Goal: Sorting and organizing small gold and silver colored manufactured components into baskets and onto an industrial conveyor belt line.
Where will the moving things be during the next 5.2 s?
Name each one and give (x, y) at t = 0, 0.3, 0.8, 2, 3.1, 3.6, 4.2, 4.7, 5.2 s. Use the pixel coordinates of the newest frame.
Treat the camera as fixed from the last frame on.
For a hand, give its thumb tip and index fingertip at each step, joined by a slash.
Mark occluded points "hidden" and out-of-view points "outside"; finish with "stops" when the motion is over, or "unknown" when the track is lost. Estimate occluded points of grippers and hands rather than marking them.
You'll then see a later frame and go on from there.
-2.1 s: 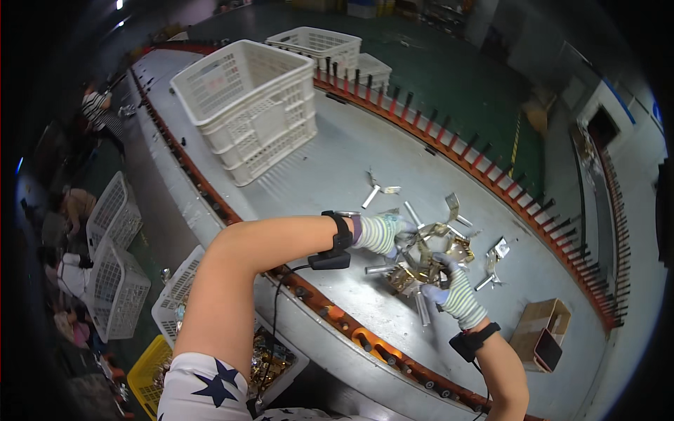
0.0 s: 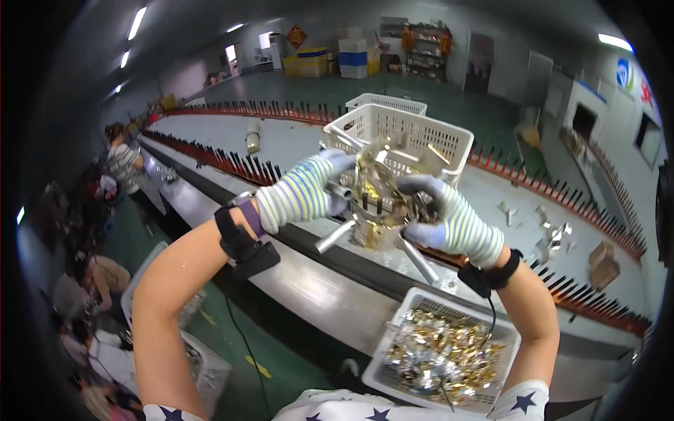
bunch of serrated metal clips: (379, 200) (383, 144) (398, 130) (487, 163) stops
white plastic basket for clips: (405, 158) (405, 158) (405, 158) (413, 162) (489, 157) stops
shallow white tray of gold parts: (442, 353) (442, 353) (442, 353) (487, 364) (552, 379) stops
Y-shaped metal clip: (509, 214) (509, 214) (509, 214) (509, 214) (509, 214) (509, 214) (509, 214) (523, 199) hidden
Y-shaped metal clip: (543, 217) (543, 217) (543, 217) (543, 217) (543, 217) (543, 217) (537, 204) (531, 193) (558, 213)
Y-shaped metal clip: (568, 239) (568, 239) (568, 239) (568, 239) (568, 239) (568, 239) (568, 239) (568, 239) (559, 224)
left hand: (344, 205)/(363, 164) (351, 133)/(369, 106) (375, 125)/(383, 107) (381, 171)/(381, 164) (463, 190)/(461, 177) (467, 184)/(465, 172) (474, 183)/(470, 173) (470, 184)/(469, 172) (467, 183)/(465, 171)
right hand: (406, 236)/(402, 189) (388, 154)/(393, 123) (394, 123)/(405, 113) (434, 354)/(447, 333) (551, 239)/(559, 219) (545, 234)/(549, 230) (528, 161)/(528, 156) (529, 196)/(530, 200) (559, 217)/(559, 223)

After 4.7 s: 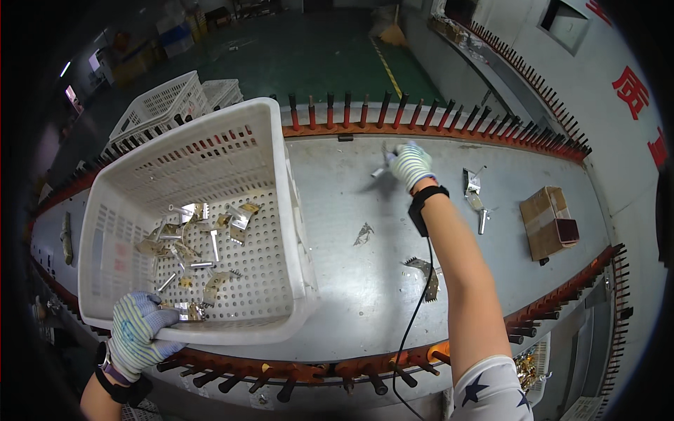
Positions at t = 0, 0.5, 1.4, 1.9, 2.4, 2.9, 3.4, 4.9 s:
white plastic basket for clips: (195, 226) (201, 222) (195, 259) (210, 224) (196, 249) (182, 277) (137, 301) hidden
Y-shaped metal clip: (395, 156) (461, 169) hidden hidden hidden hidden hidden hidden
Y-shaped metal clip: (479, 210) (468, 188) hidden hidden hidden hidden hidden hidden
curved serrated metal clip: (425, 275) (425, 275) (425, 275) (440, 232) (436, 199) (142, 149) hidden hidden
shiny silver metal clip: (472, 181) (472, 181) (472, 181) (472, 181) (453, 176) hidden hidden hidden
left hand: (188, 345)/(174, 321) (186, 340)/(172, 315) (188, 330)/(178, 313) (177, 338)/(167, 317) unknown
right hand: (393, 159)/(400, 161) (465, 171)/(467, 176) (222, 181)/(224, 131) (441, 236)/(438, 222) (440, 178)/(442, 175) (204, 36)/outside (287, 239)/(309, 189) unknown

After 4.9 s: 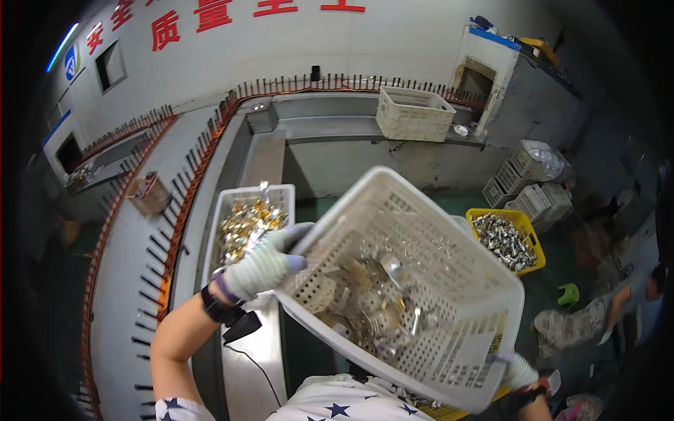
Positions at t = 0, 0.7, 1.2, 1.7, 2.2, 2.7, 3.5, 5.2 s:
white plastic basket for clips: (400, 289) (438, 259) (415, 230) (408, 214) (401, 202) (419, 213) (467, 241) (439, 154)
stack of empty white baskets: (415, 114) (415, 114) (415, 114) (415, 114) (415, 114) (415, 114) (415, 114) (362, 139)
rose-gold metal ring: hidden (259, 116) (259, 116) (259, 116) (269, 119) (366, 86) (471, 103) (392, 137)
left hand: (307, 266)/(317, 230) (376, 188)/(382, 186) (306, 136)/(304, 138) (270, 125)/(264, 123) (269, 125)/(268, 125) (361, 96)/(363, 96) (461, 108)/(471, 112) (384, 135)/(382, 134)
right hand: (500, 357)/(490, 351) (476, 278)/(472, 280) (449, 231)/(448, 236) (418, 218)/(418, 225) (391, 189)/(388, 193) (409, 185)/(406, 188) (451, 200)/(444, 203) (476, 139)/(474, 141)

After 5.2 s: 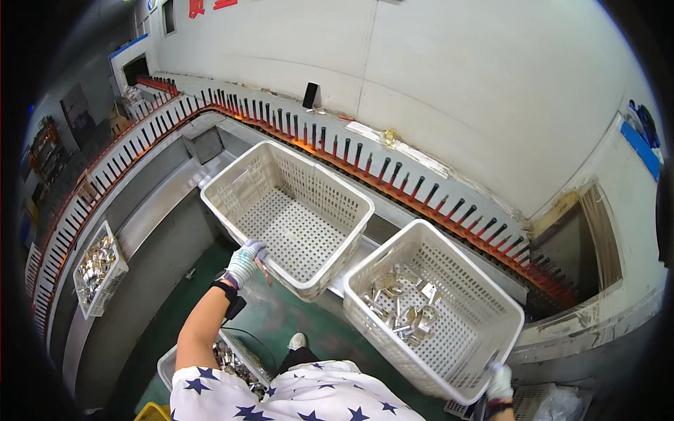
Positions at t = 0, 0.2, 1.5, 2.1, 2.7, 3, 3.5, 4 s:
white plastic basket for clips: (432, 310) (436, 299) (421, 325) stops
stack of empty white baskets: (288, 218) (283, 211) (215, 169) stops
rose-gold metal ring: (263, 269) (257, 258) (239, 134) (245, 135) (247, 136) (248, 140) (249, 136) (252, 133)
copper-colored clips with white tabs: hidden hidden (297, 89) (315, 115) (312, 103) (316, 111) (315, 95) (321, 91)
left hand: (259, 254)/(261, 248) (261, 237)/(263, 235) (235, 133)/(251, 146) (241, 138)/(255, 149) (247, 142)/(249, 148) (248, 148)/(251, 151) (245, 138)/(257, 149) (247, 136)/(257, 145)
right hand: (494, 363)/(491, 356) (488, 329)/(492, 323) (315, 104)/(319, 105) (324, 124)/(326, 120) (313, 112)/(314, 114) (320, 117)/(324, 116) (320, 100)/(319, 105) (326, 98)/(325, 101)

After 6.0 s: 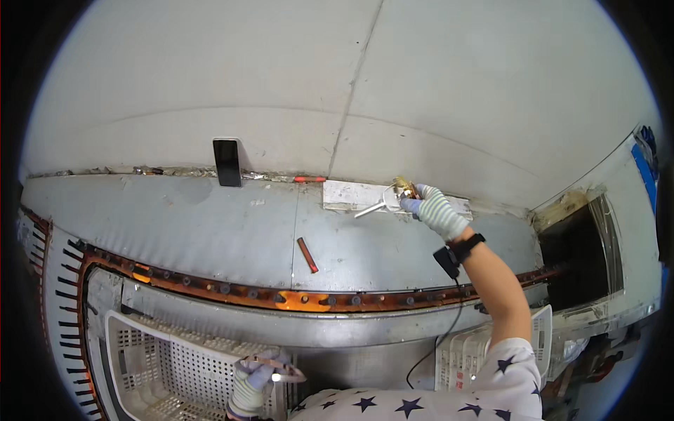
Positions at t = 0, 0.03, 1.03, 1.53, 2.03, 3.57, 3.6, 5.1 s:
rose-gold metal ring: (274, 369) (282, 371) outside (510, 414) (521, 391) outside outside hidden
copper-colored clips with white tabs: (413, 196) (417, 201) (568, 370) (566, 394) (556, 416) (529, 385) (527, 394) hidden
gold metal ring: (403, 187) (405, 193) (549, 352) (557, 380) (548, 405) (516, 372) (514, 379) hidden
brass serrated clip with stem: (379, 204) (380, 211) (471, 411) (526, 398) hidden hidden hidden hidden
left hand: (270, 367)/(277, 354) (271, 369)/(276, 359) outside (521, 405)/(512, 396) (527, 393)/(519, 378) outside outside unknown
right hand: (409, 201)/(409, 198) (407, 207)/(404, 204) (563, 372)/(553, 370) (563, 394)/(557, 390) (555, 416)/(549, 412) (530, 386)/(525, 385) (528, 395)/(523, 393) unknown

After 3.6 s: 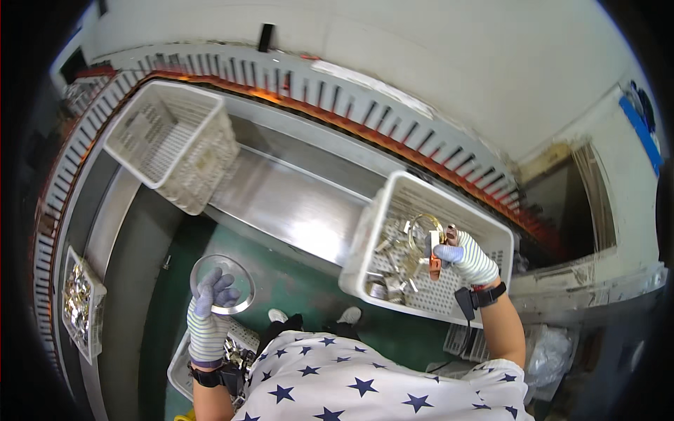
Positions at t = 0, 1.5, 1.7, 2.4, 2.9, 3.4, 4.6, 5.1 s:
rose-gold metal ring: (223, 284) (169, 397) (211, 413) (448, 409) (517, 388) (625, 367) hidden hidden
copper-colored clips with white tabs: (439, 255) (134, 413) outside outside (521, 397) hidden hidden hidden
left hand: (207, 289)/(217, 272) (168, 408)/(171, 402) outside (459, 404)/(452, 405) (521, 386)/(515, 380) (591, 315)/(602, 276) (591, 266)/(585, 242) (594, 306)/(593, 281)
right hand: (439, 252)/(435, 254) outside outside outside/(466, 420) (511, 405)/(514, 397) unknown

